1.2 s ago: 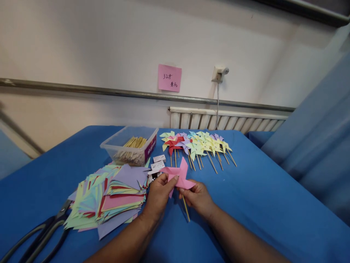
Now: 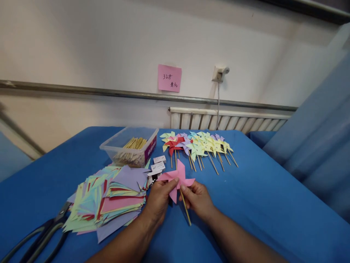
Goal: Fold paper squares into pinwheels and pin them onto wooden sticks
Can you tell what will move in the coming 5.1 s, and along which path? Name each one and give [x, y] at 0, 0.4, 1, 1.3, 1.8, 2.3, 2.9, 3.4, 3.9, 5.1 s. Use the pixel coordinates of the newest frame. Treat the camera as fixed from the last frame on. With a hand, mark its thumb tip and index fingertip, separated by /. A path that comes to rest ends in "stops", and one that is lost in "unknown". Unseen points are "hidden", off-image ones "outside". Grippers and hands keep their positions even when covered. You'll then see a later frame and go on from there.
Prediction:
left hand: [179, 178]/[184, 180] [178, 178]/[181, 179] [178, 179]/[181, 179] [180, 180]/[183, 178] [181, 181]/[182, 176] [181, 182]/[183, 176] [180, 180]/[179, 177] [181, 180]/[181, 178] [181, 182]/[181, 179] [173, 175]/[171, 177]
right hand: [181, 185]/[180, 193] [179, 187]/[182, 188] [180, 193]/[183, 184] [183, 189]/[185, 190] [183, 189]/[185, 185] [185, 191]/[188, 177] [185, 192]/[187, 182] [183, 190]/[183, 187] [184, 188]/[187, 186] [172, 203]/[176, 201]

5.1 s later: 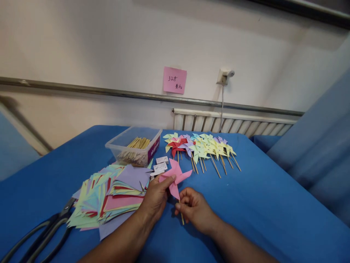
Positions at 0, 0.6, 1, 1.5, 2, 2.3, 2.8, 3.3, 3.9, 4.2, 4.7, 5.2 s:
pink paper pinwheel on a wooden stick: [176, 178] [183, 169] [183, 168] [199, 152] [237, 148] [229, 151] [226, 149] [226, 152] stops
left hand: [176, 176]/[174, 177] [176, 177]/[178, 177] [185, 185]/[182, 186] [184, 181]/[183, 182] [188, 189]/[185, 191] [189, 193]/[188, 194] [189, 194]/[188, 197] [188, 198]/[189, 200] [182, 198]/[180, 199] [180, 207]/[179, 211] [135, 189]/[137, 182] [127, 192]/[130, 189]
right hand: [174, 204]/[178, 202] [181, 190]/[184, 194] [182, 188]/[184, 192] [199, 170]/[198, 175] [237, 162]/[234, 166] [231, 165]/[229, 168] [229, 161]/[228, 164] [229, 162]/[231, 162] [181, 180]/[181, 179] [176, 186]/[176, 185] [174, 191]/[172, 191] [174, 192]/[172, 192]

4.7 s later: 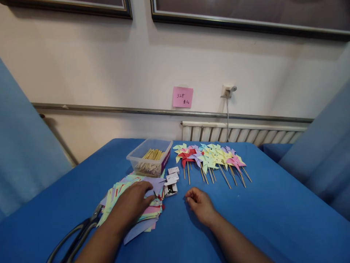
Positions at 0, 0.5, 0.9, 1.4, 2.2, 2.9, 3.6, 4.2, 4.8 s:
purple paper square: [154, 185] [153, 186] [151, 184] [153, 186] [178, 172] [208, 182] [196, 187] [196, 191] [194, 187]
left hand: [154, 196]/[155, 189] [147, 198]/[149, 196] [146, 193]/[146, 201] [142, 196]/[141, 205] [160, 189]/[164, 184] [194, 187]/[193, 186] [192, 188]/[193, 188] [191, 189]/[192, 189] [190, 188]/[192, 183]
right hand: [187, 200]/[186, 199] [187, 200]/[185, 200] [187, 201]/[185, 201] [187, 201]/[186, 201] [195, 186]/[185, 199] [212, 179]/[206, 178] [200, 189]/[199, 198] [202, 191]/[201, 193] [200, 192]/[201, 189]

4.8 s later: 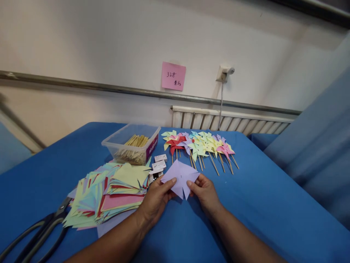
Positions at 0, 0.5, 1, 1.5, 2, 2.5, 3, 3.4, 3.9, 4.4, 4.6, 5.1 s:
purple paper square: [180, 178] [173, 178] [176, 183] [177, 184] [178, 183] [178, 181] [178, 179] [178, 179] [184, 195] [189, 178] [190, 176] [186, 178]
left hand: [176, 179]/[178, 173] [171, 176]/[171, 169] [177, 180]/[179, 174] [181, 183]/[182, 178] [184, 187]/[185, 178] [184, 187]/[184, 181] [184, 183]/[184, 181] [183, 185]/[182, 181] [182, 200]/[184, 200] [187, 182]/[184, 183] [190, 179]/[185, 181] [188, 180]/[188, 183]
right hand: [187, 182]/[187, 179] [190, 191]/[185, 176] [186, 189]/[183, 192] [186, 188]/[188, 191] [187, 186]/[188, 191] [187, 185]/[187, 191] [186, 182]/[185, 189] [187, 182]/[188, 182] [183, 197]/[185, 192] [192, 176]/[188, 172] [192, 176]/[189, 171] [190, 177]/[186, 173]

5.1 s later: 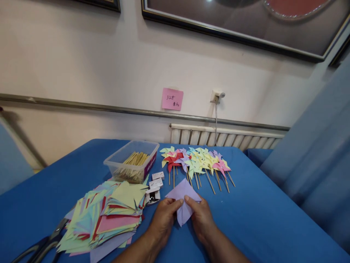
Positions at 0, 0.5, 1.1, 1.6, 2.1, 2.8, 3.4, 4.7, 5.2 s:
purple paper square: [184, 197] [175, 197] [178, 199] [179, 200] [178, 201] [187, 208] [188, 202] [179, 198] [180, 196]
left hand: [185, 199]/[185, 203] [176, 197]/[177, 190] [181, 200]/[181, 202] [182, 201]/[182, 201] [183, 203]/[184, 204] [186, 210]/[184, 210] [186, 202]/[189, 197] [180, 199]/[179, 200] [180, 198]/[180, 195]
right hand: [187, 197]/[184, 192] [186, 214]/[179, 201] [186, 203]/[187, 208] [186, 205]/[188, 209] [185, 204]/[188, 204] [185, 204]/[188, 198] [189, 197]/[193, 193] [183, 208]/[183, 211] [185, 203]/[187, 208]

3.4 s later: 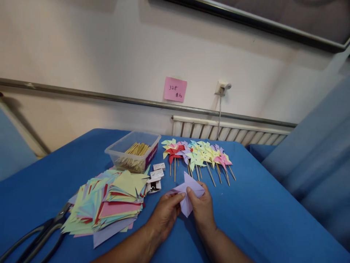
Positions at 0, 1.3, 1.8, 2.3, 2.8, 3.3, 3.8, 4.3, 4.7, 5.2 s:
purple paper square: [188, 192] [179, 189] [180, 187] [180, 186] [179, 187] [181, 189] [182, 189] [181, 189] [185, 204] [188, 191]
left hand: [186, 193]/[189, 188] [180, 189]/[179, 190] [180, 188]/[180, 186] [178, 187]/[180, 183] [177, 188]/[178, 183] [183, 192]/[182, 188] [184, 192]/[184, 188] [184, 192]/[185, 188] [186, 205]/[187, 201] [187, 196]/[188, 194]
right hand: [189, 188]/[193, 184] [182, 198]/[183, 201] [185, 193]/[187, 198] [201, 182]/[198, 183] [181, 202]/[180, 197] [185, 195]/[188, 200] [186, 194]/[189, 199] [186, 193]/[189, 194] [185, 201]/[184, 197] [190, 187]/[188, 189]

